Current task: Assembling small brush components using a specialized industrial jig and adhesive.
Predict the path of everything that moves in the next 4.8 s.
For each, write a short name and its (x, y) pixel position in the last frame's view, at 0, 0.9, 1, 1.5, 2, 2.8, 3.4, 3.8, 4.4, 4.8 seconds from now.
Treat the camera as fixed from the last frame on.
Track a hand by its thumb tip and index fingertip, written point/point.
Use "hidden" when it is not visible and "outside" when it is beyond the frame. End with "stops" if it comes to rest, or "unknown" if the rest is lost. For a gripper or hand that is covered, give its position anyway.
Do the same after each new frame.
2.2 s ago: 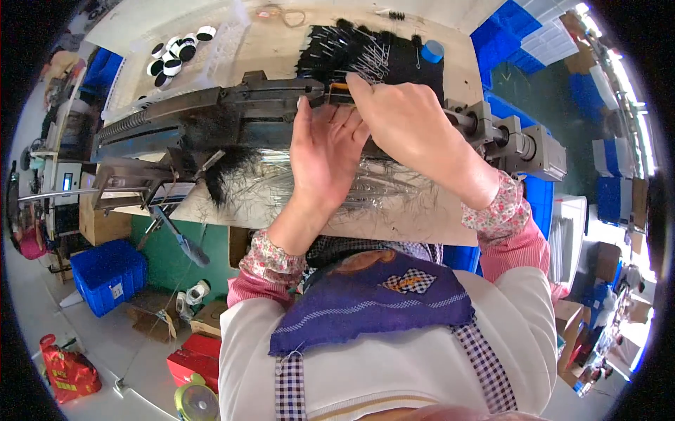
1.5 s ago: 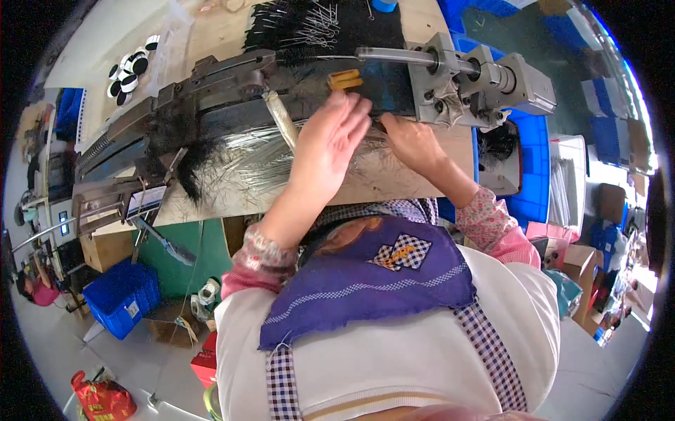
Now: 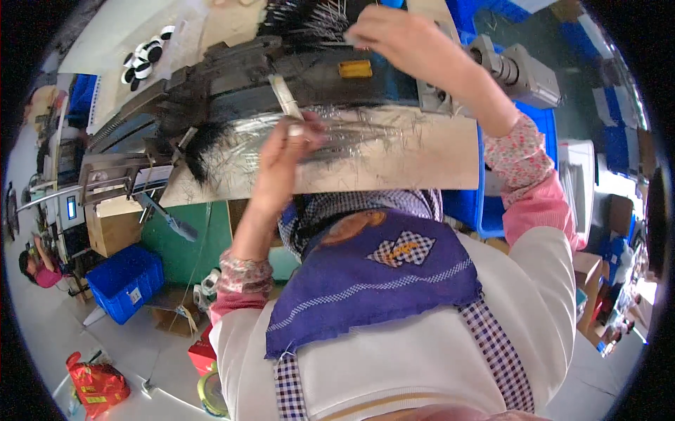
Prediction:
yellow bristle holder: (355, 69) (355, 69) (355, 69) (355, 69) (355, 69) (387, 132) (309, 41) (313, 51) (295, 50) (292, 49)
small flat metal plate: (356, 41) (356, 42) (334, 42) (294, 45) (285, 54) (391, 122) (350, 58) (320, 20) (306, 32) (297, 44)
silver clamp lever: (287, 100) (202, 121) (202, 121) (199, 121) (270, 109) (270, 104) (271, 97) stops
wire brush stem: hidden (340, 57) (320, 43) (270, 47) (286, 47) (313, 49) (287, 54) (288, 55) (314, 50) (314, 50)
left hand: (298, 126)/(310, 135) (348, 60)/(347, 61) (317, 59)/(315, 62) (208, 102)/(228, 101) (292, 106)/(284, 104) (289, 91)/(306, 99) (304, 55)/(317, 65) (294, 49)/(333, 51) (247, 68)/(304, 47) (250, 60)/(304, 43)
right hand: (370, 45)/(356, 36) (361, 53)/(357, 39) (339, 54)/(336, 38) (286, 56)/(285, 45) (286, 57)/(284, 47) (386, 125)/(397, 117) (322, 37)/(311, 31) (311, 35)/(308, 38) (322, 30)/(315, 24) (317, 43)/(307, 37)

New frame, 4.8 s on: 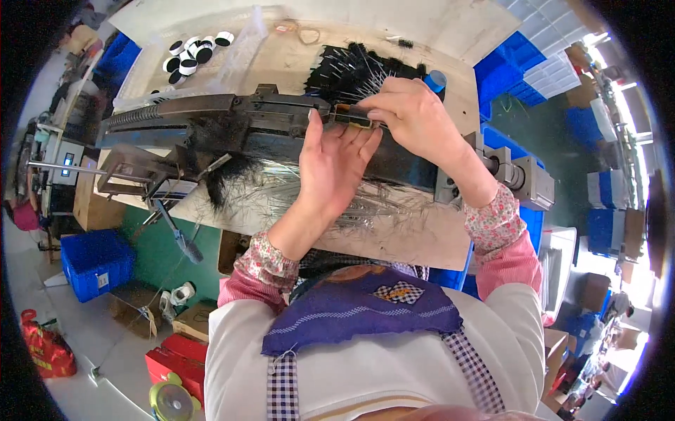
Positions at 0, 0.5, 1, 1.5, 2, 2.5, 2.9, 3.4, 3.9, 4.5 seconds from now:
yellow bristle holder: (353, 116) (354, 116) (357, 125) (388, 152) stops
small flat metal plate: (356, 111) (383, 108) (383, 162) (381, 196) (414, 218) (421, 201) (398, 130) (382, 91) (383, 125) (345, 108)
silver clamp lever: (338, 168) (338, 168) (338, 168) (338, 168) (338, 168) (338, 168) (333, 163) (256, 153) (256, 153) (321, 155)
blue-handled lever: (188, 246) (188, 246) (188, 246) (188, 246) (160, 247) (182, 253) stops
wire brush stem: hidden hidden hidden hidden (394, 213) (403, 185) (336, 164) (354, 142) (370, 123) (328, 108)
left hand: (312, 110)/(363, 111) (294, 113)/(348, 118) (321, 107)/(349, 111) (308, 218)/(332, 197) (171, 244)/(143, 245) (400, 203)/(405, 167) (345, 179)/(358, 196) (291, 206)/(309, 198) (358, 128)/(354, 130) (328, 144)/(340, 141)
right hand: (374, 116)/(368, 107) (398, 127)/(398, 115) (382, 165)/(388, 147) (390, 203)/(390, 192) (405, 222)/(410, 213) (433, 202)/(431, 179) (408, 135)/(399, 118) (392, 104)/(388, 93) (384, 130)/(385, 117) (337, 116)/(338, 104)

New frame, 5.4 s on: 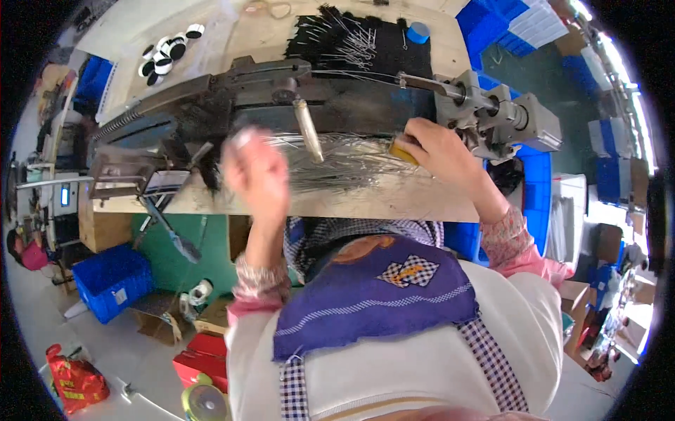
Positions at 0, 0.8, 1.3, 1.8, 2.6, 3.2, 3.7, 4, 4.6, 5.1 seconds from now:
yellow bristle holder: (405, 151) (359, 78) (334, 72) (332, 72) (328, 74) (332, 70) (329, 78) (324, 71) (375, 97) (405, 97)
small flat metal plate: (408, 139) (345, 60) (370, 28) (336, 69) (326, 68) (342, 65) (324, 66) (376, 116) (426, 179) (482, 170)
blue-handled lever: (185, 247) (185, 247) (185, 247) (185, 247) (185, 247) (185, 247) (185, 247) (185, 247) (185, 247) (155, 237)
wire brush stem: (355, 75) (320, 74) (348, 76) stops
left hand: (248, 132)/(259, 133) (336, 76)/(349, 89) (281, 73)/(343, 62) (282, 87)/(339, 73) (281, 78)/(339, 68) (282, 81)/(336, 76) (279, 82)/(332, 79) (275, 85)/(325, 80) (357, 102)/(366, 100) (169, 234)/(138, 232)
right hand: (400, 140)/(412, 133) (352, 70)/(343, 64) (372, 38)/(361, 20) (352, 69)/(345, 61) (352, 67)/(340, 62) (358, 67)/(348, 59) (345, 68)/(339, 54) (358, 80)/(355, 67) (427, 187)/(430, 172) (463, 165)/(470, 155)

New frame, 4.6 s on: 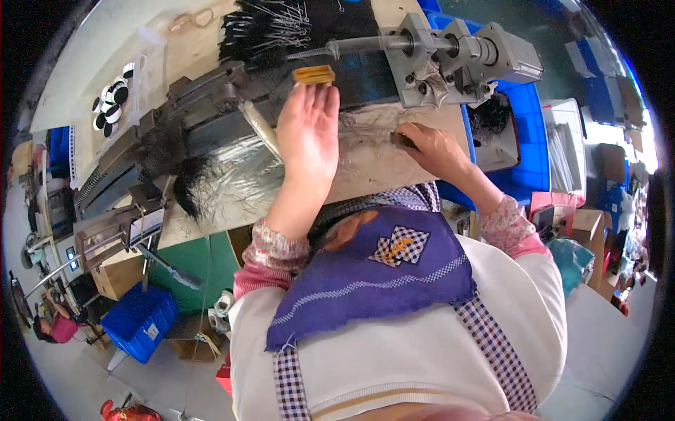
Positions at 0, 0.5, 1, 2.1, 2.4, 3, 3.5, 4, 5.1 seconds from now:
yellow bristle holder: (313, 75) (347, 64) (347, 64) (347, 64) (347, 64) hidden hidden (344, 70) (289, 32)
small flat metal plate: (402, 140) (456, 119) (407, 115) (319, 62) (301, 54) (253, 63) (250, 71) (335, 61) hidden
silver clamp lever: (260, 128) (260, 128) (260, 128) (260, 128) (260, 128) (171, 149) (245, 129) (252, 130) (252, 130)
blue-handled lever: (185, 278) (157, 276) (185, 277) stops
wire brush stem: hidden hidden (350, 156) (312, 92) (286, 61) (236, 71) (248, 70) (262, 69) (262, 69)
left hand: (297, 86)/(308, 80) (170, 267)/(142, 277) (313, 195)/(288, 157) (313, 107)/(315, 112) (281, 75)/(278, 76) (163, 123)/(185, 114) (273, 126)/(267, 128) (171, 190)/(185, 184) (306, 50)/(314, 60)
right hand: (405, 148)/(404, 132) (433, 118)/(438, 106) (371, 128)/(371, 117) (290, 13)/(273, 4) (311, 62)/(303, 52) (249, 73)/(244, 63) (264, 71)/(249, 66) (358, 65)/(355, 58) (296, 24)/(278, 18)

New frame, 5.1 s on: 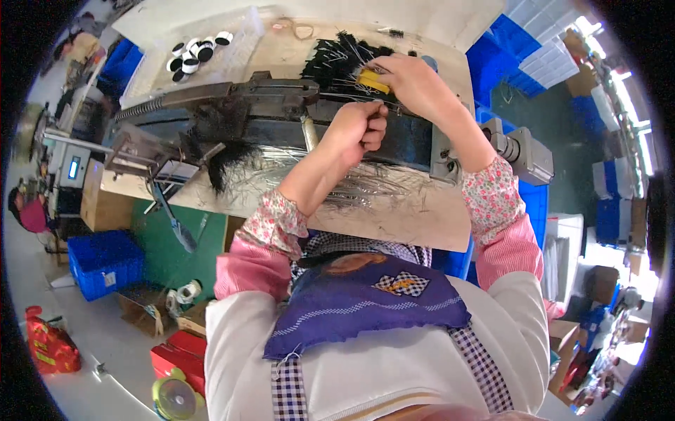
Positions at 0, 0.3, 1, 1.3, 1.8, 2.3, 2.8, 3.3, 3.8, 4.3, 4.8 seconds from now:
yellow bristle holder: (373, 81) (376, 87) (358, 97) (344, 97) (346, 100) (337, 94) (334, 91) (368, 113) (378, 129) stops
small flat metal plate: hidden hidden (371, 71) (388, 62) (341, 94) (341, 96) (381, 158) (406, 203) (435, 203) (470, 166) (391, 105)
silver clamp lever: (310, 134) (310, 134) (310, 134) (310, 134) (310, 134) (310, 134) (310, 134) (310, 134) (310, 134) (310, 134) (328, 133)
blue-handled lever: (184, 236) (184, 236) (184, 236) (184, 236) (184, 236) (184, 236) (184, 236) (184, 236) (165, 225) (186, 233) (186, 233)
wire brush stem: (353, 99) (353, 99) (339, 98) (366, 102) (366, 102) (366, 102) (366, 102) (366, 102) (366, 102) (366, 102) (359, 93)
wire brush stem: hidden hidden hidden hidden hidden hidden hidden hidden (398, 196) (424, 166) (331, 125)
left hand: (380, 102)/(384, 113) (373, 104)/(379, 116) (349, 95)/(379, 104) (304, 94)/(365, 98) (306, 103)/(353, 96) (305, 95)/(356, 96) (294, 94)/(337, 103) (351, 115)/(364, 113) (172, 221)/(142, 212) (326, 200)/(312, 152) (345, 153)/(354, 164)
right hand: (383, 78)/(372, 66) (386, 82)/(375, 72) (362, 86)/(352, 79) (393, 74)/(385, 54) (361, 95)/(353, 88) (369, 98)/(360, 94) (359, 110)/(362, 100) (411, 207)/(409, 193) (418, 202)/(425, 195) (438, 155)/(438, 152) (404, 112)/(393, 99)

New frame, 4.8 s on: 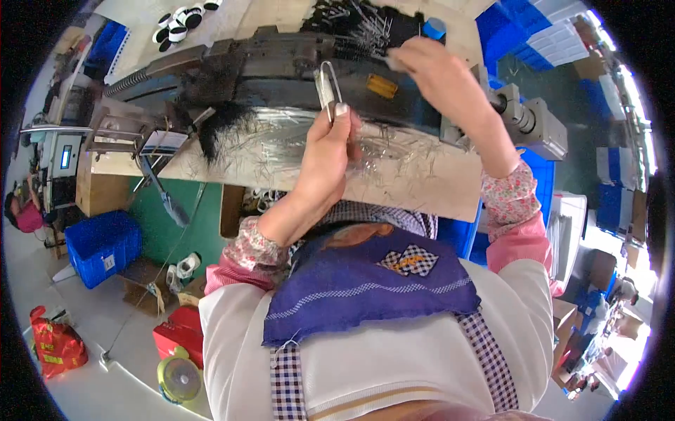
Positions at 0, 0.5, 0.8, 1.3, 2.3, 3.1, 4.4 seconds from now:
yellow bristle holder: (382, 86) (382, 86) (382, 86) (382, 86) (376, 84) (450, 111) (349, 60)
small flat metal plate: (398, 62) (373, 53) (409, 57) (353, 46) (371, 115) (469, 97) (356, 51)
silver clamp lever: (326, 92) (237, 91) stops
wire brush stem: (331, 82) (366, 74) (384, 70) (324, 41) (357, 57) (357, 57) (329, 56)
left hand: (346, 113)/(357, 124) (261, 136)/(278, 154) (392, 78)/(387, 87) (294, 93)/(296, 77) (238, 116)/(249, 129) (394, 70)/(397, 87) (351, 59)/(363, 74)
right hand: (412, 70)/(399, 56) (389, 57)/(382, 44) (398, 66)/(396, 50) (342, 49)/(340, 38) (379, 113)/(359, 93) (452, 96)/(458, 92) (365, 58)/(352, 49)

